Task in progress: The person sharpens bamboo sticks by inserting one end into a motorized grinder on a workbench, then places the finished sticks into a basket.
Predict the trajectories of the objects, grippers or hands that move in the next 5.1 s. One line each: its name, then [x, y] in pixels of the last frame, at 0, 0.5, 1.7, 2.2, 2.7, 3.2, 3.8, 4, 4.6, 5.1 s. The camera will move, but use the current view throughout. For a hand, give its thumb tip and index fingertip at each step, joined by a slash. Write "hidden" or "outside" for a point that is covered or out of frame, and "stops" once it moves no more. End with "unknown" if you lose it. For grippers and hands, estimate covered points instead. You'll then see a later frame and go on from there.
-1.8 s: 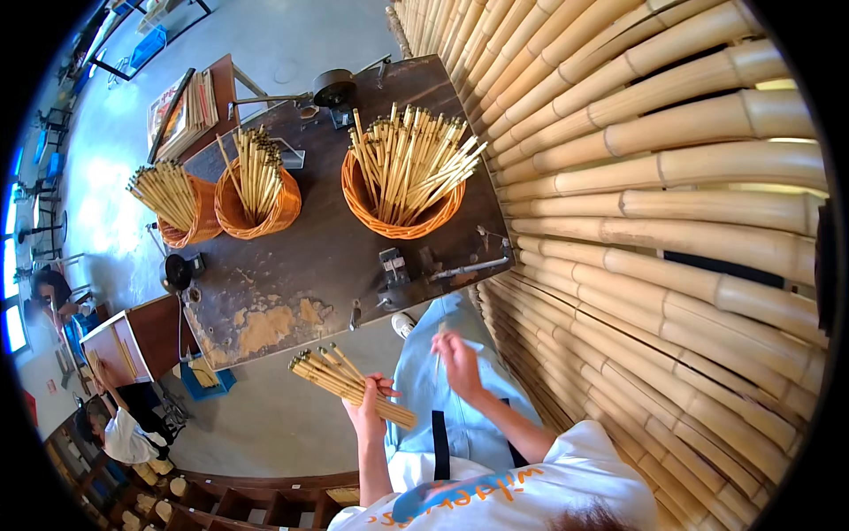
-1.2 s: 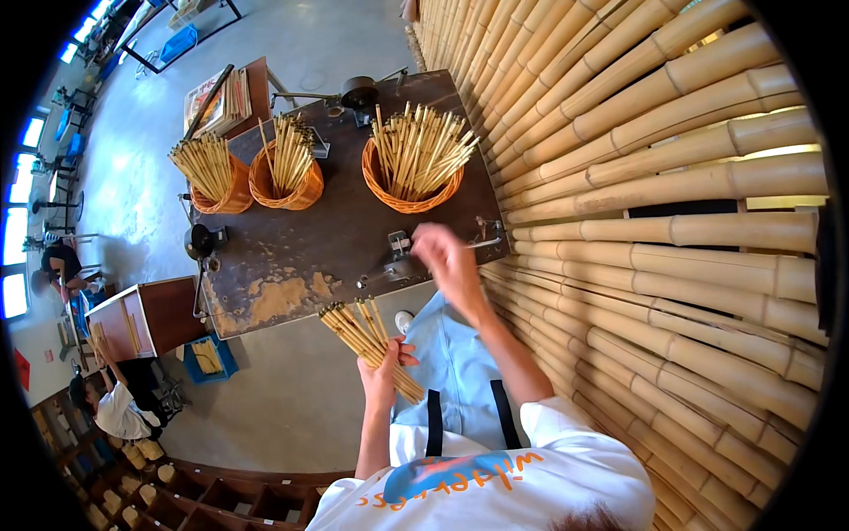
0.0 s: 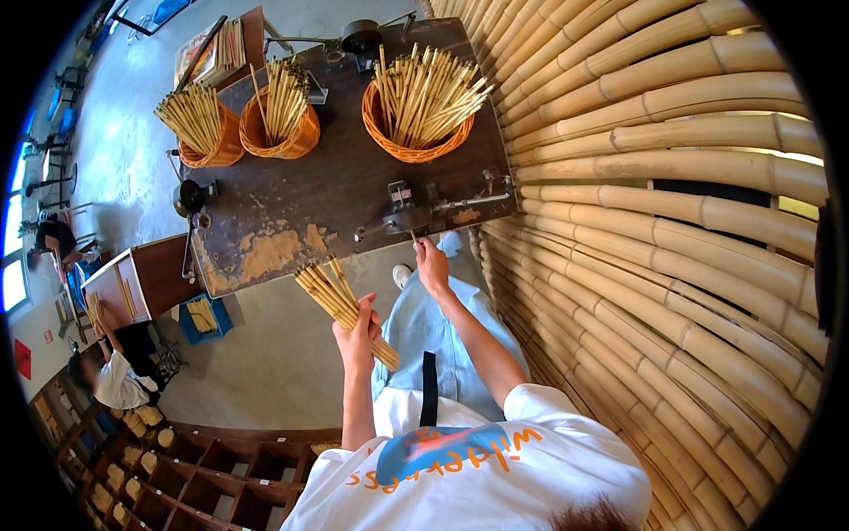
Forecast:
bundle of bamboo sticks: [344, 311] [342, 308] [335, 300] [333, 287] [339, 301] [337, 311] [369, 317] [371, 320] [336, 322] [332, 317]
thin bamboo stick: [422, 258] [421, 264] [424, 261] [427, 263] [420, 261] [458, 181] hidden hidden hidden hidden
thin bamboo stick: hidden hidden hidden hidden hidden hidden [381, 292] [400, 289] [425, 267] [424, 272]
left hand: [365, 302]/[373, 299] [364, 299]/[371, 297] [354, 288]/[363, 286] [352, 274]/[362, 272] [361, 291]/[369, 290] [358, 301]/[368, 299] [390, 309]/[403, 306] [392, 310]/[407, 308] [351, 310]/[363, 312] [346, 305]/[359, 307]
right hand: [417, 244]/[421, 246] [417, 255]/[412, 267] [421, 258]/[421, 268] [423, 261]/[424, 272] [417, 261]/[417, 271] [455, 176]/[451, 182] [382, 289]/[379, 288] [403, 274]/[399, 278] [417, 245]/[420, 251] [416, 242]/[416, 248]

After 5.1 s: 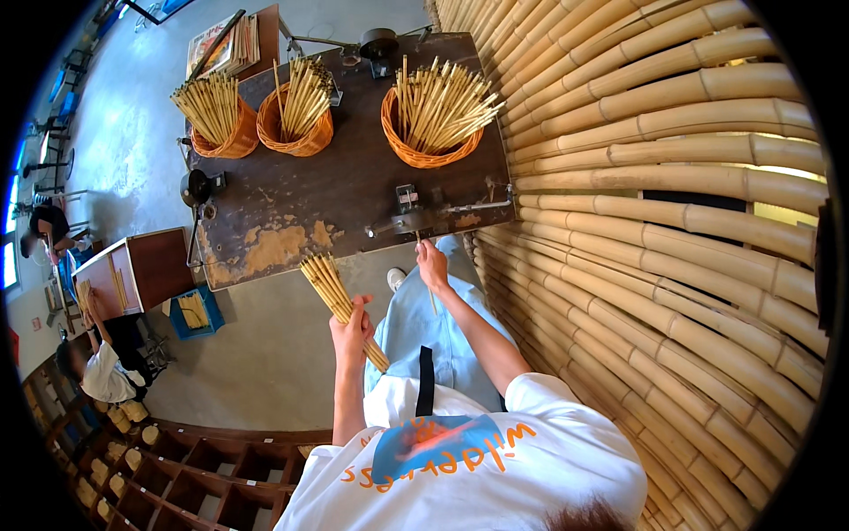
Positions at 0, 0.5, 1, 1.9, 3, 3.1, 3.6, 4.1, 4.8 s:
bundle of bamboo sticks: [342, 309] [341, 289] [346, 301] [355, 296] [375, 304] [375, 306] [331, 317] [335, 314] [341, 300]
thin bamboo stick: hidden hidden hidden hidden [387, 294] [390, 295] [441, 289] [429, 270] [428, 270]
left hand: [357, 297]/[369, 301] [357, 278]/[369, 281] [362, 288]/[373, 291] [373, 286]/[382, 290] [393, 300]/[404, 307] [393, 302]/[406, 307] [343, 306]/[358, 311] [350, 305]/[365, 311] [355, 291]/[369, 297]
right hand: [419, 243]/[419, 249] [420, 248]/[420, 255] [421, 244]/[420, 251] [422, 261]/[419, 269] [393, 283]/[389, 279] [394, 287]/[392, 283] [433, 267]/[435, 269] [422, 250]/[423, 253] [422, 244]/[413, 250]

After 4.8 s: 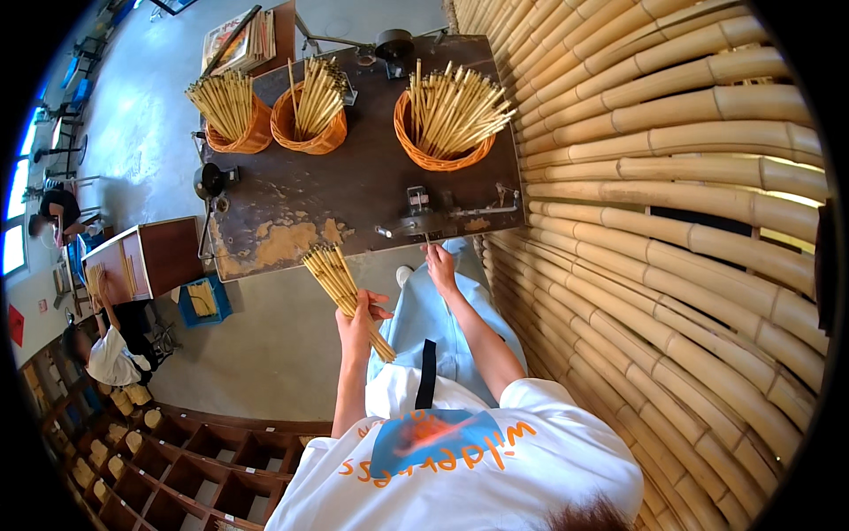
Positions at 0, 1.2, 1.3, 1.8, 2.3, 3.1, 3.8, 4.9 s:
bundle of bamboo sticks: [348, 299] [346, 302] [347, 301] [354, 318] [360, 314] [372, 311] [348, 314] [353, 279]
thin bamboo stick: [435, 271] [433, 265] [433, 266] [423, 286] [471, 131] hidden hidden hidden
thin bamboo stick: hidden hidden hidden hidden hidden [451, 287] [432, 272] [430, 281]
left hand: [362, 290]/[375, 297] [362, 293]/[377, 299] [363, 292]/[378, 298] [368, 308]/[383, 314] [376, 307]/[389, 312] [389, 304]/[401, 302] [363, 302]/[375, 304] [363, 272]/[373, 277]
right hand: [430, 245]/[421, 250] [428, 244]/[421, 252] [428, 243]/[421, 250] [428, 265]/[425, 266] [477, 124]/[481, 119] [457, 262]/[449, 266] [425, 242]/[426, 248] [424, 262]/[420, 271]

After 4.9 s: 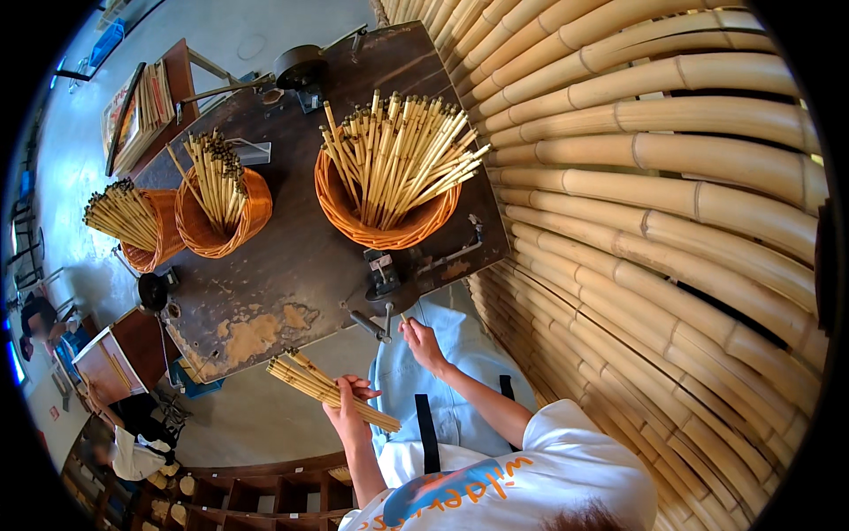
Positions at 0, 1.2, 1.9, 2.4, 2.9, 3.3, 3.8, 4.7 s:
bundle of bamboo sticks: [332, 390] [329, 391] [333, 428] [337, 429] [335, 420] [369, 415] [335, 434] [334, 436]
thin bamboo stick: [415, 342] [412, 338] [425, 348] [397, 174] hidden hidden hidden hidden
thin bamboo stick: hidden hidden hidden hidden hidden [377, 405] [446, 400] [417, 318]
left hand: [341, 380]/[353, 380] [336, 380]/[346, 379] [342, 417]/[354, 414] [348, 419]/[359, 415] [350, 411]/[361, 409] [386, 411]/[399, 407] [344, 424]/[358, 413] [343, 427]/[357, 422]
right hand: [404, 324]/[402, 331] [403, 323]/[399, 330] [424, 342]/[421, 345] [395, 163]/[402, 173] [390, 166]/[408, 174] [376, 410]/[375, 399] [441, 381]/[435, 382] [404, 293]/[402, 299]

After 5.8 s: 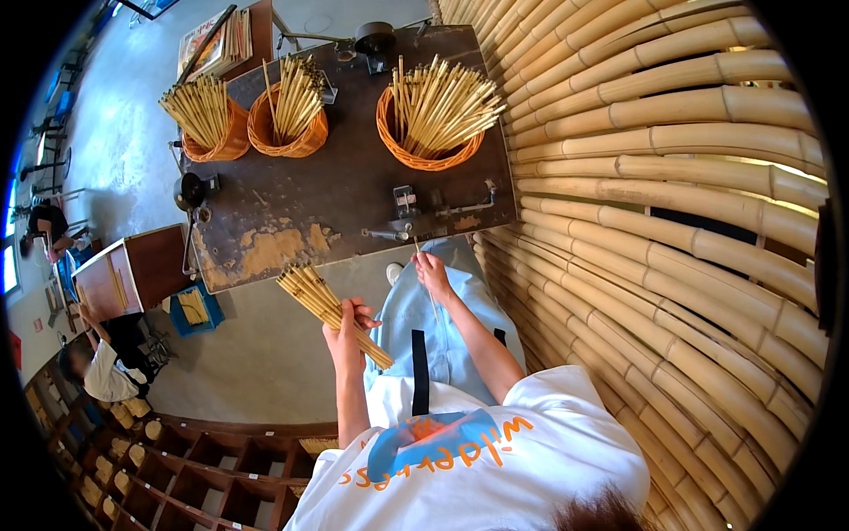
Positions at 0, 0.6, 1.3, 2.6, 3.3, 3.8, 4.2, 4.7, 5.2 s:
bundle of bamboo sticks: [332, 313] [337, 311] [339, 311] [348, 315] [368, 317] [346, 324] [335, 330] [337, 314] [337, 301]
thin bamboo stick: [427, 277] [426, 277] [423, 277] [476, 286] hidden hidden hidden hidden hidden
thin bamboo stick: hidden hidden hidden hidden hidden [444, 284] [426, 271] [425, 267] [425, 262]
left hand: [345, 301]/[359, 301] [349, 297]/[363, 297] [353, 301]/[366, 302] [362, 306]/[377, 306] [388, 309]/[403, 307] [363, 313]/[376, 310] [350, 318]/[363, 317] [352, 304]/[365, 304] [350, 291]/[365, 290]
right hand: [419, 251]/[412, 261] [418, 253]/[412, 262] [418, 251]/[410, 263] [480, 271]/[468, 270] [399, 248]/[397, 243] [440, 261]/[438, 269] [417, 243]/[419, 247] [418, 243]/[413, 253] [418, 242]/[413, 252]

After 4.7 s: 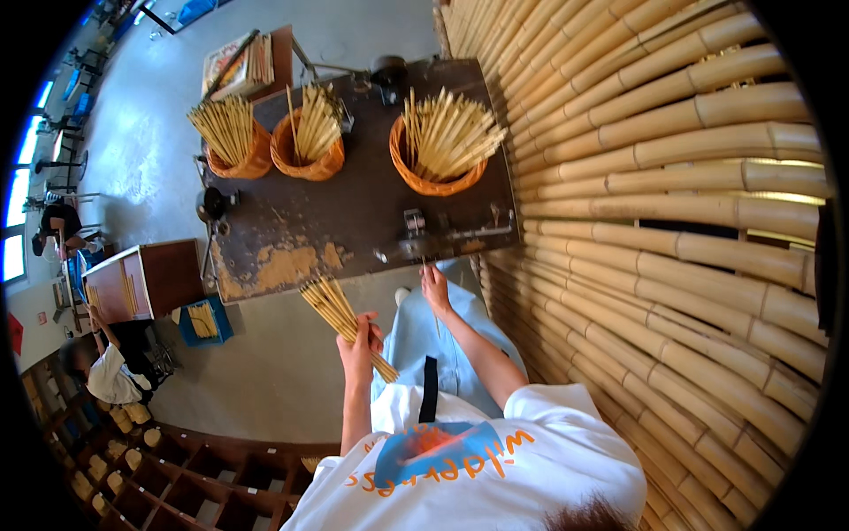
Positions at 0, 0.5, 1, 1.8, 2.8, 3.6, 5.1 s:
bundle of bamboo sticks: [348, 325] [348, 313] [346, 325] [352, 331] [358, 344] [377, 339] hidden
thin bamboo stick: [431, 288] [431, 284] [432, 282] [428, 285] [422, 128] hidden hidden
thin bamboo stick: hidden hidden hidden hidden hidden [442, 302] [430, 287]
left hand: [362, 316]/[374, 317] [361, 304]/[374, 304] [360, 313]/[373, 313] [367, 322]/[379, 323] [373, 332]/[385, 332] [391, 330]/[405, 330] unknown
right hand: [425, 265]/[420, 275] [425, 265]/[420, 274] [425, 263]/[421, 270] [422, 264]/[418, 273] [421, 114]/[427, 121] [447, 291]/[437, 296] [426, 276]/[418, 277]

